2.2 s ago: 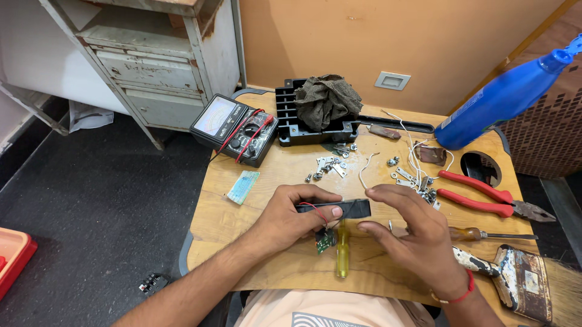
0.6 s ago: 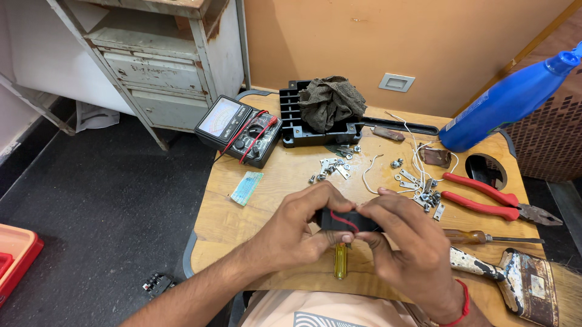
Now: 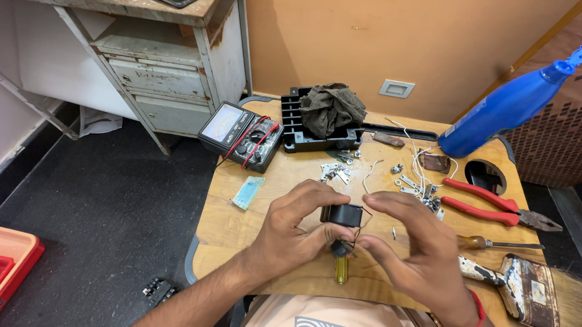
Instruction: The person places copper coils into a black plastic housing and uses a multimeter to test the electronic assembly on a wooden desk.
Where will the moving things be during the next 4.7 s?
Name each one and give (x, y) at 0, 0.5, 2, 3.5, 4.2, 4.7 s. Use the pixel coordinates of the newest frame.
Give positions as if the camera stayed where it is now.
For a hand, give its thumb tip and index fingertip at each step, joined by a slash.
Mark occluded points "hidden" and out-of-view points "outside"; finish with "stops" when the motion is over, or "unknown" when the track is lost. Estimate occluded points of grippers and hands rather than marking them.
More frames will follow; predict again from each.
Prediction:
black three-coil module with wired circuit board: (343, 215) (345, 220) (368, 218) (364, 238) (355, 216) (361, 224)
left hand: (352, 238)/(344, 201) (354, 238)/(348, 208) (348, 234)/(349, 197) (358, 246)/(362, 216) (341, 233)/(346, 208) (336, 238)/(352, 207)
right hand: (364, 241)/(374, 205) (357, 230)/(363, 208) (388, 231)/(404, 206) (365, 236)/(379, 216) (372, 243)/(377, 234) (400, 241)/(415, 210)

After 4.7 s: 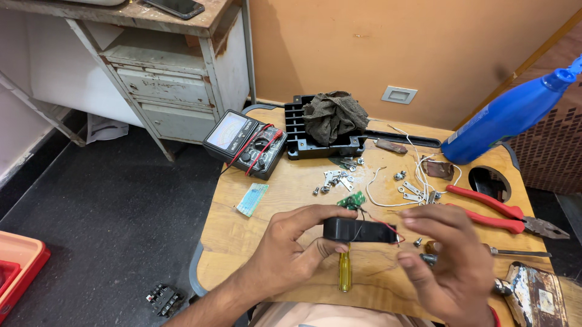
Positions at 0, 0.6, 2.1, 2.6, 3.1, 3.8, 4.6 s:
black three-coil module with wired circuit board: (359, 231) (351, 233) (306, 208) (302, 197) (331, 216) (333, 206) (331, 223)
dark grey cloth rag: (334, 116) (334, 116) (334, 116) (340, 156) (329, 145) (356, 167) (323, 162)
left hand: (335, 245)/(349, 215) (338, 238)/(349, 210) (295, 180)/(306, 194) (258, 166)/(309, 169) (300, 175)/(343, 189) (294, 164)/(330, 181) (306, 173)/(337, 173)
right hand: (398, 248)/(412, 217) (351, 237)/(360, 217) (364, 138)/(383, 125) (354, 153)/(356, 143) (327, 136)/(334, 134) (354, 159)/(373, 165) (342, 188)/(346, 148)

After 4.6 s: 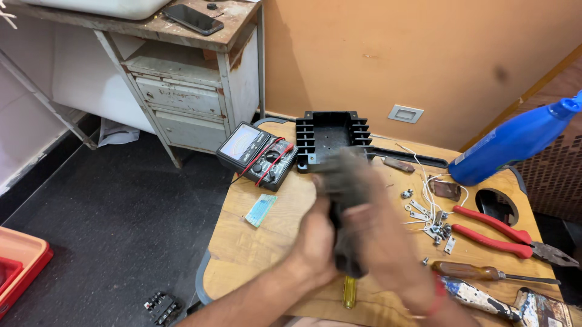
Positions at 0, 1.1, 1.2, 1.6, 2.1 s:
black three-coil module with wired circuit board: (346, 241) (300, 214) (302, 212) (348, 212) (406, 234)
dark grey cloth rag: (346, 182) (344, 153) (345, 150) (345, 150) (334, 163)
left hand: (322, 189)/(353, 191) (274, 155)/(307, 182) (273, 153)/(306, 177) (317, 172)/(341, 180) (313, 183)/(309, 172)
right hand: (360, 206)/(364, 166) (355, 138)/(362, 112) (357, 163)/(361, 135) (346, 236)/(347, 193) (422, 236)/(398, 210)

